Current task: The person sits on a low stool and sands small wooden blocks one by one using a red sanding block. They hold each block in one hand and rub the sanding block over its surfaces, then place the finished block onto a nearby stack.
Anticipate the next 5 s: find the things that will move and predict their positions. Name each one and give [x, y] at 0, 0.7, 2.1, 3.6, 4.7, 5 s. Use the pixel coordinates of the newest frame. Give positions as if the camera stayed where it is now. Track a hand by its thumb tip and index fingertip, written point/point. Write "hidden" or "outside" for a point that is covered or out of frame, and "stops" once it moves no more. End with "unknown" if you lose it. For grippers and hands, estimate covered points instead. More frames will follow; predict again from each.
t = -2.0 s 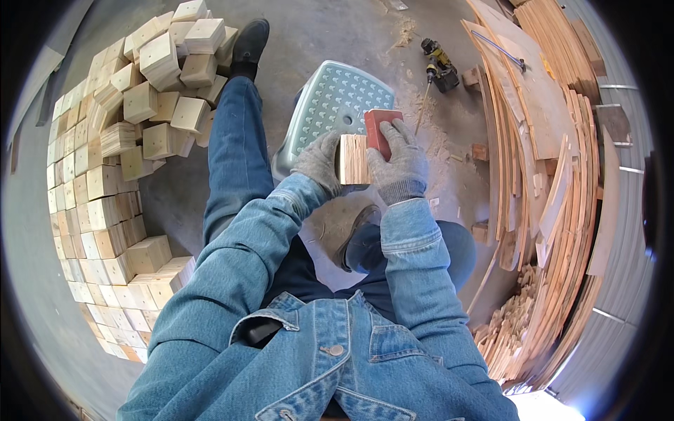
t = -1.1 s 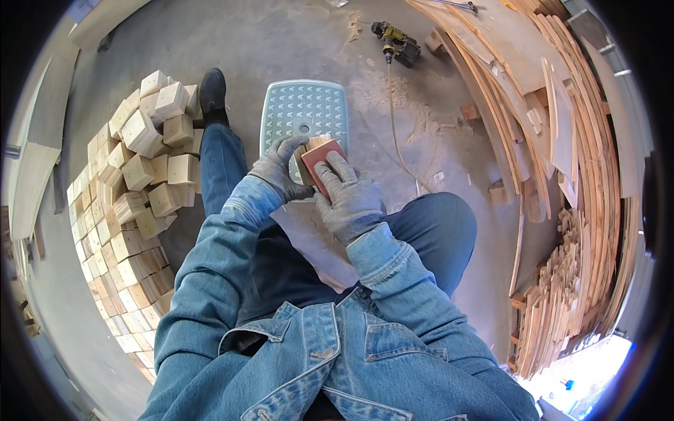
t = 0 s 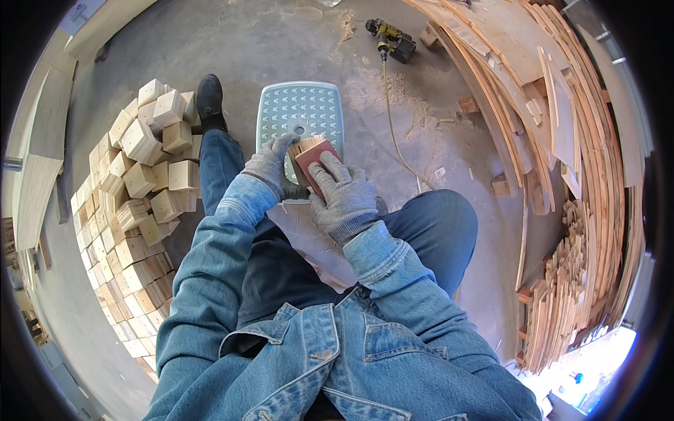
red sanding block: [318, 166] [316, 167] [353, 153] [338, 167] [311, 171] [297, 142]
left hand: [305, 193]/[293, 140] [307, 188]/[288, 134] [303, 179]/[292, 161] [290, 155]/[286, 146] [275, 134]/[297, 131] [298, 152]/[291, 133]
right hand: [315, 196]/[317, 167] [314, 199]/[313, 168] [344, 174]/[357, 147] [333, 189]/[342, 163] [313, 206]/[311, 177] [299, 170]/[296, 146]

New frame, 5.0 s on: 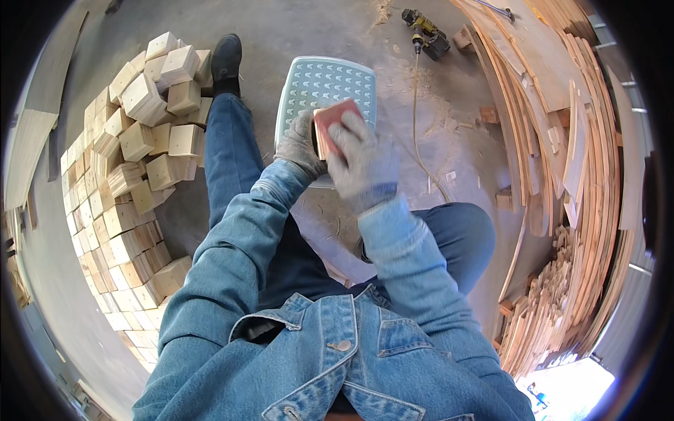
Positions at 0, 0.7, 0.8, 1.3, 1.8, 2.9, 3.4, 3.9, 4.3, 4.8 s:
small wooden block: [321, 135] [348, 128] [334, 133] [347, 126] [338, 135] [337, 132] [340, 132] [349, 130] stops
red sanding block: [339, 126] [359, 158] [348, 127] [357, 157] [343, 91] [351, 115] [359, 116] [379, 150] [373, 123] [382, 145]
left hand: [331, 135]/[323, 112] [359, 159]/[336, 112] [351, 157]/[329, 113] [352, 149]/[332, 113] [357, 153]/[333, 112] stops
right hand: [335, 157]/[337, 130] [353, 188]/[356, 159] [343, 151]/[345, 124] [348, 190]/[353, 159] [334, 112]/[341, 85] [343, 140]/[347, 110] [354, 138]/[355, 111] [367, 179]/[375, 147] [366, 144]/[371, 116] [372, 168]/[380, 138]

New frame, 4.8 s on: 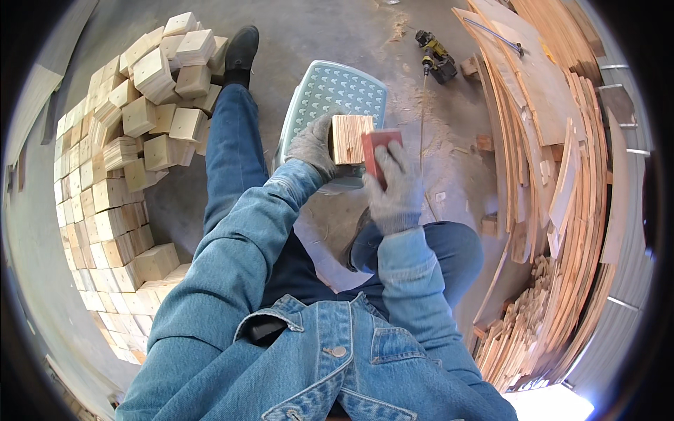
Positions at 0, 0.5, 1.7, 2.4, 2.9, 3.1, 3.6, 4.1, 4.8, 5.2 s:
red sanding block: [382, 156] [382, 119] [391, 137] [390, 119] [395, 177] [392, 134] [392, 147] [374, 112] [362, 169] [367, 104]
right hand: [370, 177]/[381, 149] [373, 138]/[381, 114] [377, 157]/[387, 132] [378, 139]/[386, 114] [378, 198]/[390, 173] [379, 155]/[387, 130] [379, 165]/[394, 140] [365, 135]/[373, 109] [352, 199]/[356, 170] [359, 128]/[365, 102]

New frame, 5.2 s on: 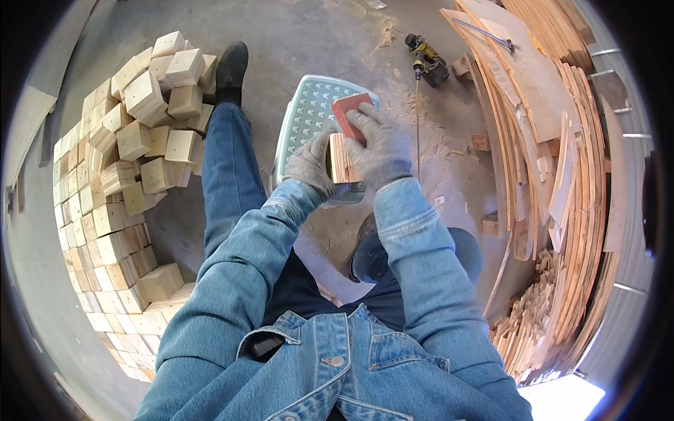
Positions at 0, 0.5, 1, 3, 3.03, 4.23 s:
small wooden block: [343, 159] [353, 158] [336, 150] [346, 171] stops
red sanding block: [354, 117] [400, 166] [380, 142] [382, 148] [386, 155] [383, 175]
left hand: [347, 177]/[331, 134] [346, 182]/[330, 134] [329, 167]/[319, 138] [358, 193]/[341, 150] stops
right hand: [348, 141]/[353, 115] [393, 168]/[395, 147] [378, 165]/[382, 142] [369, 166]/[377, 144] [374, 169]/[383, 146] [371, 196]/[380, 170]

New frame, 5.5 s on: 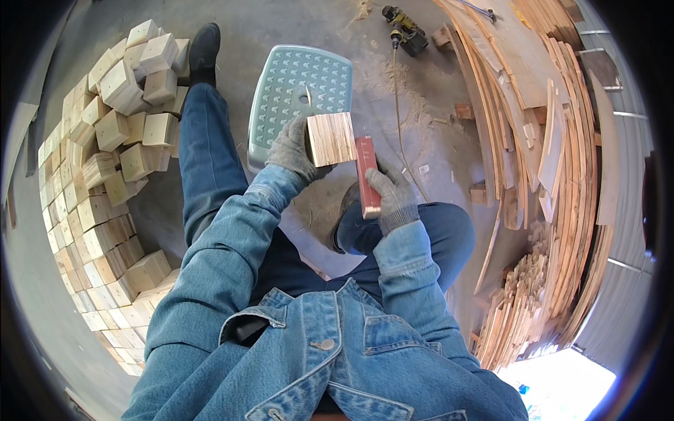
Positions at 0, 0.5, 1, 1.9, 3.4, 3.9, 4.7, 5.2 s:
red sanding block: [368, 176] [353, 120] [365, 167] [357, 166] [369, 154] [358, 103] [336, 139] [334, 132]
right hand: [367, 172]/[370, 157] [351, 116]/[355, 102] [354, 195]/[362, 166] [349, 194]/[353, 165] [356, 179]/[365, 151] [349, 125]/[355, 100] [332, 167]/[335, 138] [328, 163]/[334, 130]

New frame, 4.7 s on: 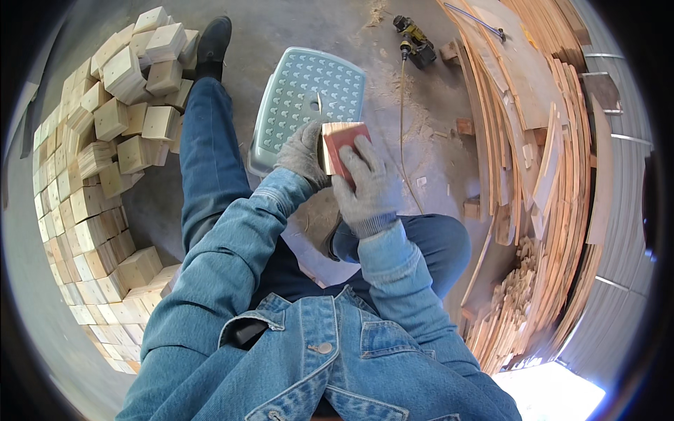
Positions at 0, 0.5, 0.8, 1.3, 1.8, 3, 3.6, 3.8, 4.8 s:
small wooden block: [332, 147] [325, 149] [340, 145] [354, 156] [353, 155] [316, 143] [321, 138] [321, 134] [312, 137]
red sanding block: [348, 151] [345, 143] [394, 189] [409, 182] [390, 181] [375, 179] [367, 168] [364, 159] [338, 123]
left hand: [340, 168]/[325, 125] [341, 170]/[326, 124] [347, 156]/[336, 125] [333, 160]/[356, 125] [328, 158]/[363, 130] [318, 179]/[297, 126] [322, 165]/[304, 122] [325, 160]/[308, 121] [327, 156]/[309, 120]
right hand: [340, 178]/[346, 150] [337, 174]/[345, 142] [381, 198]/[401, 175] [404, 182]/[417, 173] [383, 183]/[397, 169] [364, 189]/[383, 169] [349, 192]/[362, 168] [349, 184]/[362, 158] [331, 148]/[339, 121]

